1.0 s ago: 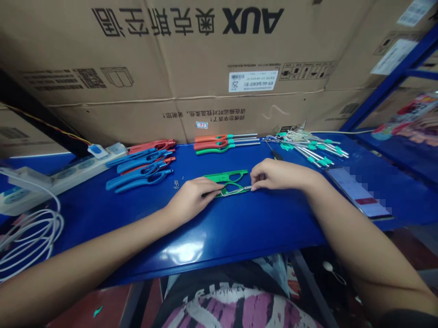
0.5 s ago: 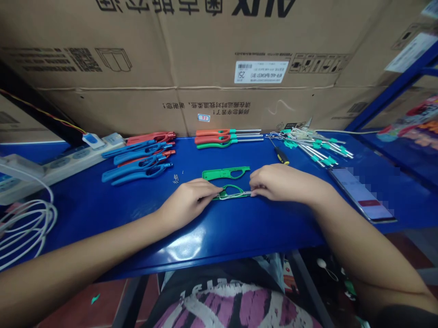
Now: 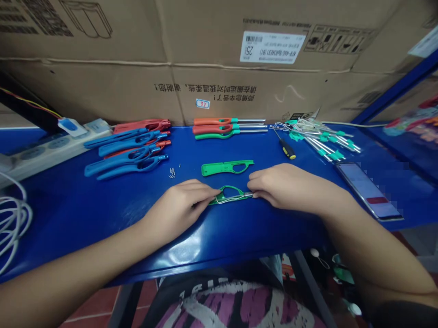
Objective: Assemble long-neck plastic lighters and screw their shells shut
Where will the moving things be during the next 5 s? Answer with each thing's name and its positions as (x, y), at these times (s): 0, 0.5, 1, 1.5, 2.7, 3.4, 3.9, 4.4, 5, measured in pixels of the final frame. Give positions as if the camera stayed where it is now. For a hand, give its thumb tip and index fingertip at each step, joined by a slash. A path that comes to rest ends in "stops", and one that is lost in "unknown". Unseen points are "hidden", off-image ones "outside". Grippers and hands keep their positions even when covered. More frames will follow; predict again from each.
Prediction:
left hand: (215, 199)/(224, 195) (214, 198)/(224, 194) (214, 197)/(222, 195) (214, 197)/(223, 194) (201, 213)/(229, 193) (215, 205)/(224, 191) stops
right hand: (257, 190)/(262, 198) (248, 197)/(256, 198) (243, 190)/(233, 190) (241, 207)/(238, 204) (238, 197)/(245, 198) (231, 189)/(234, 192) (238, 197)/(237, 197) (239, 200)/(242, 200) (244, 203)/(239, 201)

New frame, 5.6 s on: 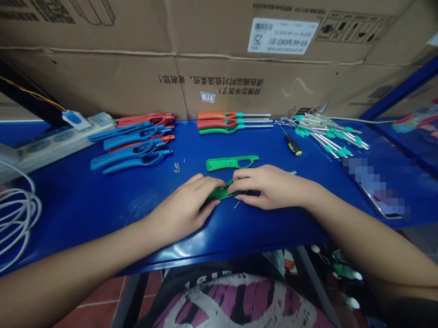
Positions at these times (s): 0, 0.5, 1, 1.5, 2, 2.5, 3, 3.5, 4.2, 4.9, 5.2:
green lighter shell, open lower half: (221, 192) (223, 192) (225, 190) (230, 190) (233, 188) (233, 186) (231, 188) (228, 189) stops
metal lighter neck with teal collar and thin hose: hidden hidden hidden (256, 188) (266, 185) (276, 181) (278, 186) (274, 186) stops
left hand: (218, 200)/(228, 192) (220, 200)/(229, 194) (215, 201)/(236, 197) (214, 204)/(234, 196) (214, 205)/(235, 196) (210, 200)/(233, 195) (211, 199)/(232, 192) (215, 200)/(229, 192) (217, 199)/(229, 191) (217, 200)/(229, 191) (217, 199)/(228, 188)
right hand: (240, 197)/(229, 196) (241, 199)/(231, 198) (248, 188)/(247, 193) (248, 194)/(249, 193) (251, 201)/(248, 198) (303, 128)/(297, 127) (300, 136)/(301, 137) (270, 148)/(271, 154) (274, 154)/(273, 156) (270, 161)/(270, 162) (276, 164)/(278, 160)

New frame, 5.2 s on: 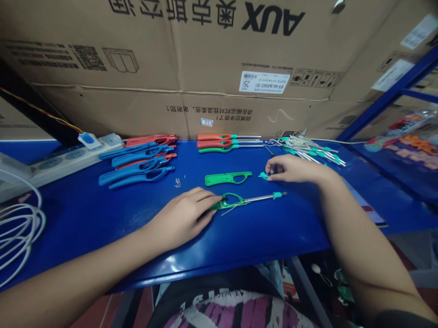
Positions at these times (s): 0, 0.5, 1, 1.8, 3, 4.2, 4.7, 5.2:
green lighter shell, open lower half: (224, 201) (219, 202) (216, 204) (213, 205) (213, 202) (214, 206) (216, 204) (217, 201)
metal lighter neck with teal collar and thin hose: (264, 197) hidden hidden (269, 184) (271, 186) (258, 193) (260, 193) (262, 194)
small teal plastic trigger: (264, 176) (230, 197) (227, 200) (223, 201) (222, 201) (224, 200) stops
right hand: (267, 179)/(269, 176) (239, 198)/(239, 202) (235, 200)/(235, 203) (233, 202)/(234, 206) (227, 207)/(221, 197) (294, 146)/(295, 143) (292, 149)/(291, 146) (283, 137)/(282, 134)

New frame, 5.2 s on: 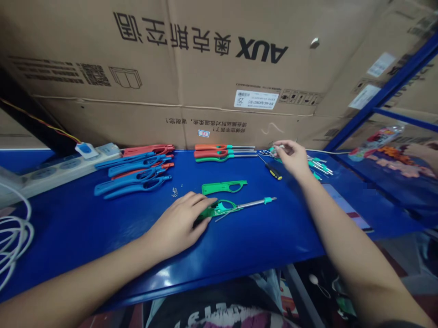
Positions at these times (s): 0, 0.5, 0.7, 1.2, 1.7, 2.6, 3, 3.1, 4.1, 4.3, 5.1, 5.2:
green lighter shell, open lower half: (215, 210) (206, 212) (204, 215) (219, 208) stops
metal lighter neck with teal collar and thin hose: (257, 202) (273, 198) (271, 198) hidden hidden hidden hidden hidden hidden hidden hidden hidden
slim silver metal lighter part: (279, 144) (225, 204) (221, 208) (212, 195) (210, 198) (210, 205) (209, 205) (209, 205) (210, 206) stops
left hand: (209, 217)/(219, 202) (220, 215)/(222, 194) (220, 214)/(225, 210) (217, 204)/(215, 200) (218, 206)/(211, 200) (216, 209)/(214, 207) (216, 210)/(214, 207) (215, 209)/(213, 206) (216, 209)/(218, 204) stops
right hand: (275, 148)/(274, 146) (224, 212)/(224, 206) (224, 214)/(219, 209) (228, 204)/(224, 202) (227, 210)/(227, 212) (227, 199)/(221, 200) (227, 198)/(222, 199) (226, 198)/(222, 200) (223, 201)/(225, 203) (222, 201)/(225, 203) (222, 197)/(226, 199) (222, 198)/(227, 200)

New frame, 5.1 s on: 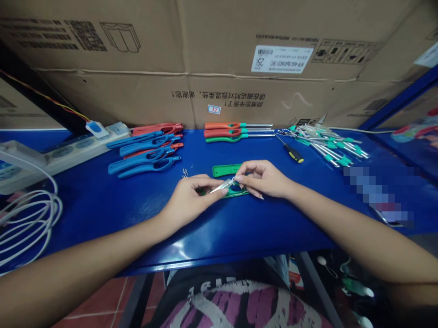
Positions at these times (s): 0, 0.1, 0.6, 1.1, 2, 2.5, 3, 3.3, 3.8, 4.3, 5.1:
green lighter shell, open lower half: (231, 191) (231, 191) (231, 191) (231, 191) (231, 191) (220, 190) stops
slim silver metal lighter part: (222, 186) (224, 186) (226, 187) (223, 187) (220, 186) (211, 194) (215, 194) stops
left hand: (227, 190)/(228, 187) (228, 191)/(228, 188) (229, 192)/(231, 189) (229, 193)/(228, 187) (225, 190)/(228, 186) (210, 201)/(215, 192) (210, 198)/(216, 195) (210, 197)/(214, 196) (210, 196)/(215, 195) (212, 194)/(215, 196) (217, 201)/(226, 190)
right hand: (234, 179)/(238, 181) (234, 181)/(239, 182) (232, 184)/(239, 185) (233, 180)/(236, 183) (234, 180)/(236, 181) (234, 175)/(233, 176) (235, 179)/(232, 180) (239, 202)/(221, 197) (239, 203)/(221, 196) (239, 203)/(222, 199) (238, 193)/(238, 190)

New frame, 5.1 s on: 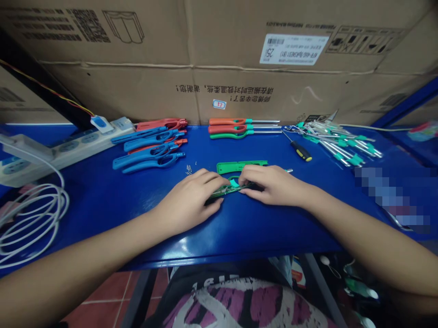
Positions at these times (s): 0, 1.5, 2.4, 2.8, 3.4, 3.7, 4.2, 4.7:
green lighter shell, open lower half: (224, 189) (225, 189) (227, 187) (226, 187) (232, 187) (232, 189) stops
green lighter shell, cover half: (241, 167) (241, 167) (241, 167) (241, 167) (243, 164) (240, 176) (237, 185) (236, 186)
metal lighter neck with teal collar and thin hose: (289, 170) hidden hidden hidden (271, 185) hidden hidden hidden
small teal plastic trigger: (234, 183) (235, 184) (241, 183) (242, 184) (244, 184) hidden hidden hidden
left hand: (222, 198)/(231, 188) (219, 196)/(225, 189) (220, 191)/(223, 190) (219, 191)/(223, 189) (225, 192)/(228, 179) (219, 184)/(233, 169) (229, 196)/(234, 181) (227, 195)/(231, 182)
right hand: (243, 191)/(242, 188) (246, 186)/(247, 190) (253, 188)/(250, 189) (249, 200)/(234, 190) (258, 172)/(260, 170) (253, 170)/(255, 174) (249, 195)/(242, 179) (248, 195)/(243, 180)

